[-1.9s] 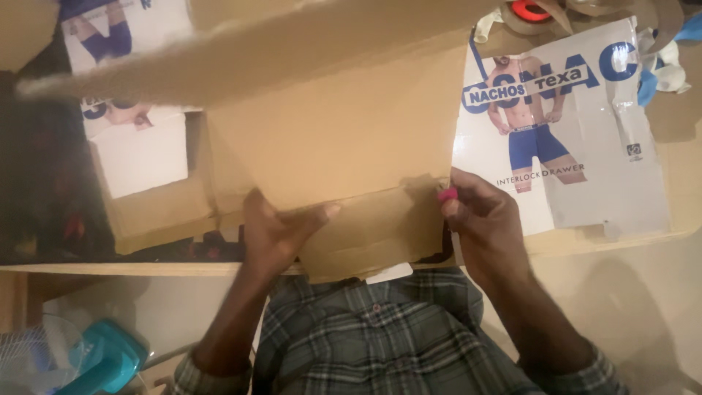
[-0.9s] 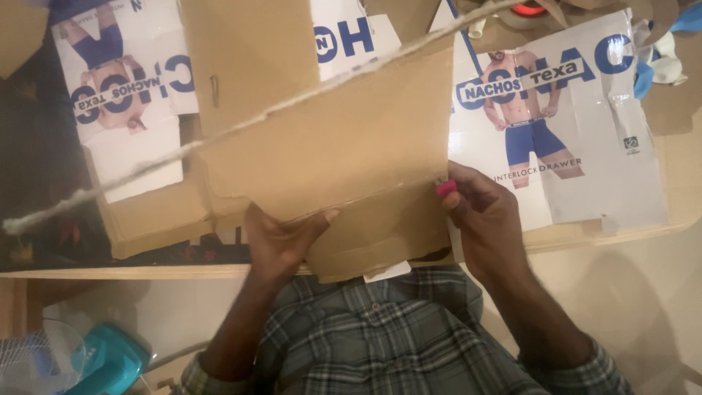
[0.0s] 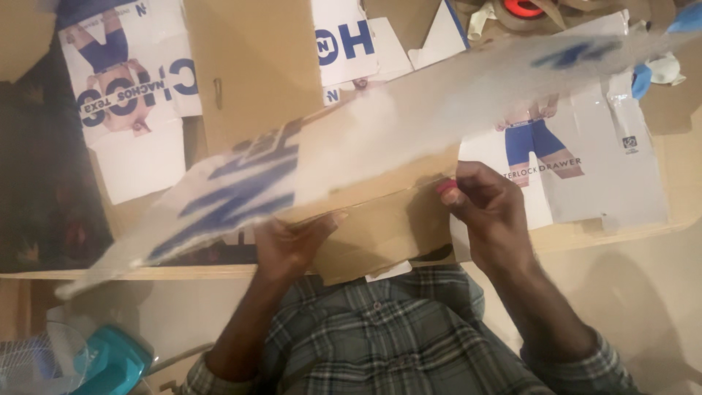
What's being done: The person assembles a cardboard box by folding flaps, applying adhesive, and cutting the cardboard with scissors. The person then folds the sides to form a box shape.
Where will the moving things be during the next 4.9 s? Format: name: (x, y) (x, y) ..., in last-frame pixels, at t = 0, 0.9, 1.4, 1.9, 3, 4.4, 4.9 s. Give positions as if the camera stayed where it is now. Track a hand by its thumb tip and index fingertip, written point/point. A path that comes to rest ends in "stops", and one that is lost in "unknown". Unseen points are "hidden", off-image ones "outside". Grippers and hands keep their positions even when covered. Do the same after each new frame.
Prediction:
creased cardboard strip with printed back: (356, 159) (317, 115) (273, 114) (296, 121) (286, 124) (281, 130) (291, 127)
pink and silver stapler: (448, 190) (469, 172) (498, 151) (515, 127) (373, 210) (379, 205) (379, 207)
left hand: (338, 213)/(331, 196) (331, 200)/(326, 187) (319, 191)/(325, 180) (305, 191)/(299, 175) (332, 173)/(338, 179) (340, 183)/(345, 174) (345, 183)/(349, 178)
right hand: (446, 189)/(440, 175) (487, 155)/(466, 142) (457, 166)/(456, 139) (501, 115)/(501, 106) (374, 194)/(357, 191) (377, 178)/(364, 188) (376, 182)/(374, 197)

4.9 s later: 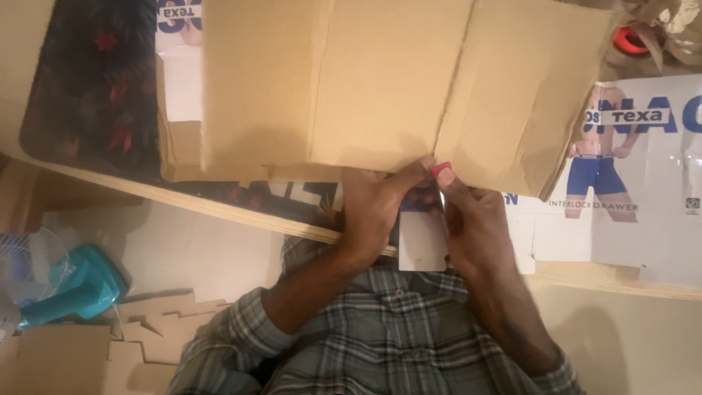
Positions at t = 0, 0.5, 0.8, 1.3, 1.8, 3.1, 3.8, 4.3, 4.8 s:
creased cardboard strip with printed back: (389, 88) (383, 87) (383, 87) (398, 86) (392, 79) (388, 86) (382, 86) (458, 59) (474, 55)
pink and silver stapler: (443, 195) (446, 196) (446, 196) (451, 178) (459, 184) (610, 184) (589, 144) (633, 154) (633, 154)
left hand: (428, 161)/(430, 157) (427, 162)/(429, 157) (427, 161)/(432, 161) (450, 177)/(457, 167) (448, 174)/(450, 163) (355, 194)/(336, 199) (368, 183)/(384, 145) (366, 88)/(360, 57) (356, 76)/(352, 52)
right hand: (449, 170)/(439, 185) (451, 166)/(429, 184) (449, 169)/(429, 181) (450, 169)/(429, 180) (453, 169)/(428, 185) (545, 162)/(563, 150) (538, 145)/(565, 115) (523, 75)/(537, 51) (527, 66)/(540, 48)

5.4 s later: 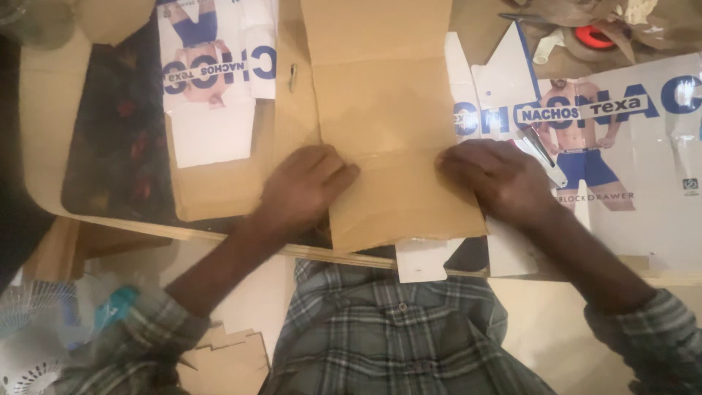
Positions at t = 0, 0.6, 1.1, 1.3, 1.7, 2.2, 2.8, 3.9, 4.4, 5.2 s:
creased cardboard strip with printed back: (386, 110) (389, 111) (384, 102) (384, 101) (386, 98) (374, 108) (427, 138) (428, 142) (418, 142) (409, 138)
flat cardboard panel with hang slot: (298, 88) (298, 88) (298, 88) (298, 88) (298, 88) (298, 88) (298, 88) (298, 88) (298, 88) (296, 61)
left hand: (337, 190)/(351, 169) (339, 198)/(358, 169) (343, 173)/(332, 164) stops
right hand: (459, 180)/(446, 162) (451, 195)/(439, 162) (452, 157)/(463, 157) (453, 157)/(466, 156) (460, 160)/(461, 158) (458, 158)/(452, 148) (515, 149)/(514, 92) (515, 155)/(512, 88) (464, 152)/(483, 85) (509, 151)/(512, 89)

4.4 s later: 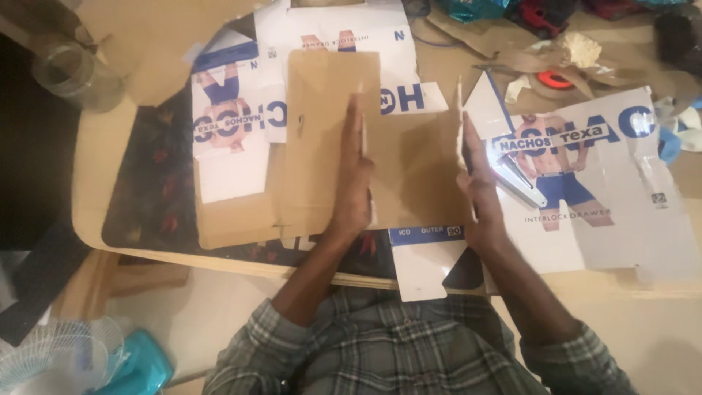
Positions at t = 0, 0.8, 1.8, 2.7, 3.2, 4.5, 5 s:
creased cardboard strip with printed back: (415, 167) (407, 164) (406, 178) (407, 178) (396, 182) (408, 188) (404, 189)
flat cardboard panel with hang slot: (327, 132) (311, 108) hidden (356, 76) (383, 99) (390, 113) (393, 110)
left hand: (375, 160)/(357, 100) (309, 102)/(286, 73) unknown
right hand: (454, 172)/(466, 118) (492, 169)/(490, 120) (513, 158)/(496, 105) (501, 135)/(476, 107) (466, 146)/(468, 115) (492, 160)/(479, 105) (465, 154)/(492, 93)

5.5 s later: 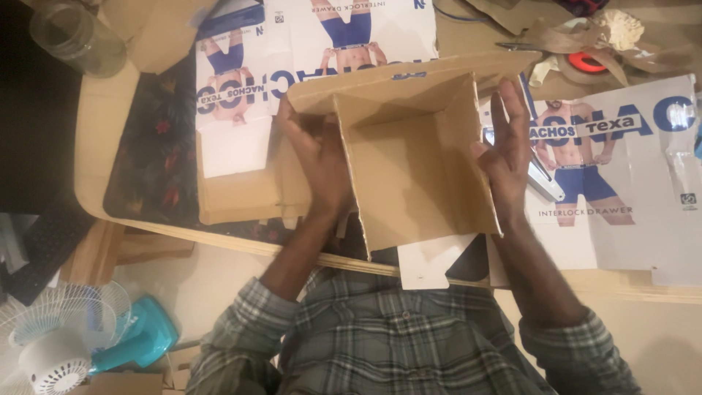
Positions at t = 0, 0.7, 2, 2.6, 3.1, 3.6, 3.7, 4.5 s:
creased cardboard strip with printed back: (408, 179) (408, 175) (406, 168) (412, 164) (415, 167) (411, 171) stops
flat cardboard panel with hang slot: (406, 92) (410, 87) (409, 74) (416, 77) (411, 75) stops
left hand: (333, 116)/(300, 92) (335, 112)/(311, 92) (346, 97)/(286, 55) (346, 97)/(289, 61) (349, 99)/(287, 54) (345, 104)/(297, 55) (338, 104)/(314, 68) (332, 105)/(323, 84)
right hand: (475, 152)/(504, 87) (480, 152)/(507, 87) (479, 142)/(495, 89) (480, 142)/(498, 90) (476, 141)/(491, 87) (481, 141)/(486, 91) (481, 141)/(486, 93) (481, 147)/(491, 91)

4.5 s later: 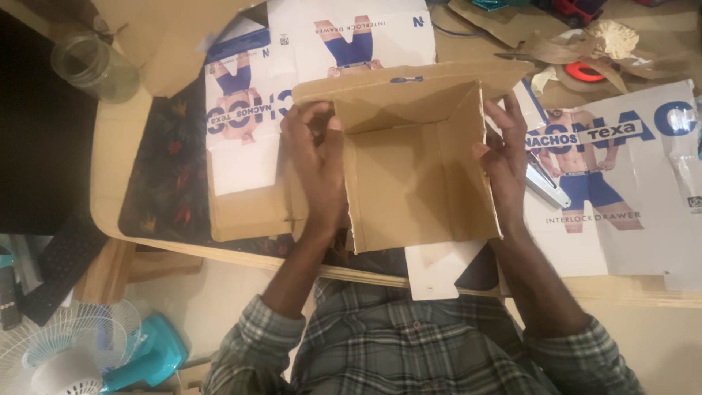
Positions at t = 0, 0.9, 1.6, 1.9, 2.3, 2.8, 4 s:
creased cardboard strip with printed back: (408, 184) (408, 183) (409, 183) (408, 182) (411, 181) (409, 176) (429, 232)
flat cardboard panel with hang slot: (408, 97) (409, 95) (407, 96) (407, 95) (407, 95) (408, 88) (434, 116)
left hand: (335, 123)/(326, 103) (335, 125)/(331, 105) (338, 121)/(333, 106) (337, 121)/(334, 106) (337, 122)/(334, 107) (318, 118)/(329, 101) (330, 153)/(318, 118)
right hand: (479, 156)/(486, 103) (479, 145)/(482, 97) (474, 144)/(477, 97) (473, 144)/(475, 100) (474, 143)/(476, 101) (499, 121)/(507, 89) (568, 111)/(584, 77)

